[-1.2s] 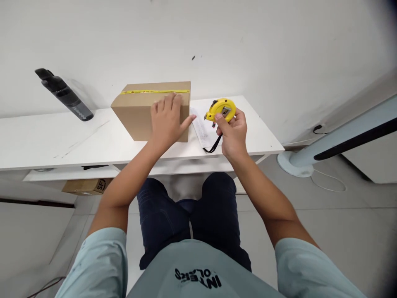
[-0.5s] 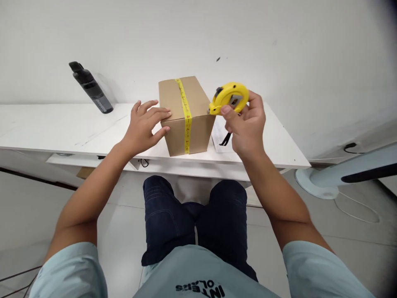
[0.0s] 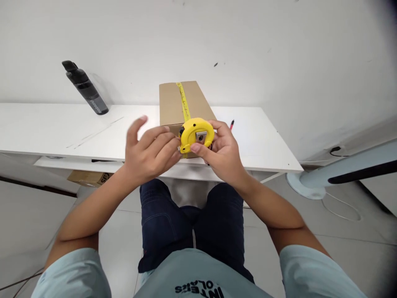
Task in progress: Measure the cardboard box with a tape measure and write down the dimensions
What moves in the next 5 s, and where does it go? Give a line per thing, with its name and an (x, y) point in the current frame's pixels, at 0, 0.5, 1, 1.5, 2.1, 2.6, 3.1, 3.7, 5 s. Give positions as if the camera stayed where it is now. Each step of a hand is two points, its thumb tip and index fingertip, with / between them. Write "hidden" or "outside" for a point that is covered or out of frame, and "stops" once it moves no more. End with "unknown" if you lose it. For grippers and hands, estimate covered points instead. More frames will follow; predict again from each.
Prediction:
cardboard box with yellow tape: (185, 114) (185, 114) (185, 114) (185, 114) (185, 114) (185, 114) (185, 114) (184, 123) (197, 130)
yellow tape measure: (197, 135) (245, 102) (233, 105) (234, 106) (234, 106) (240, 114) (222, 164) (208, 175) (205, 164)
left hand: (180, 152)/(179, 144) (138, 118)/(145, 114) (165, 136)/(169, 120) (164, 133)/(168, 120) (165, 132)/(167, 119) (163, 132)/(165, 128) (188, 167)/(189, 156) (173, 157)/(161, 145) (183, 174)/(192, 167)
right hand: (190, 144)/(202, 126) (236, 113)/(248, 98) (227, 115)/(234, 95) (228, 117)/(234, 96) (228, 117)/(236, 95) (232, 121)/(240, 100) (220, 164)/(222, 150) (206, 172)/(205, 149) (204, 174)/(211, 153)

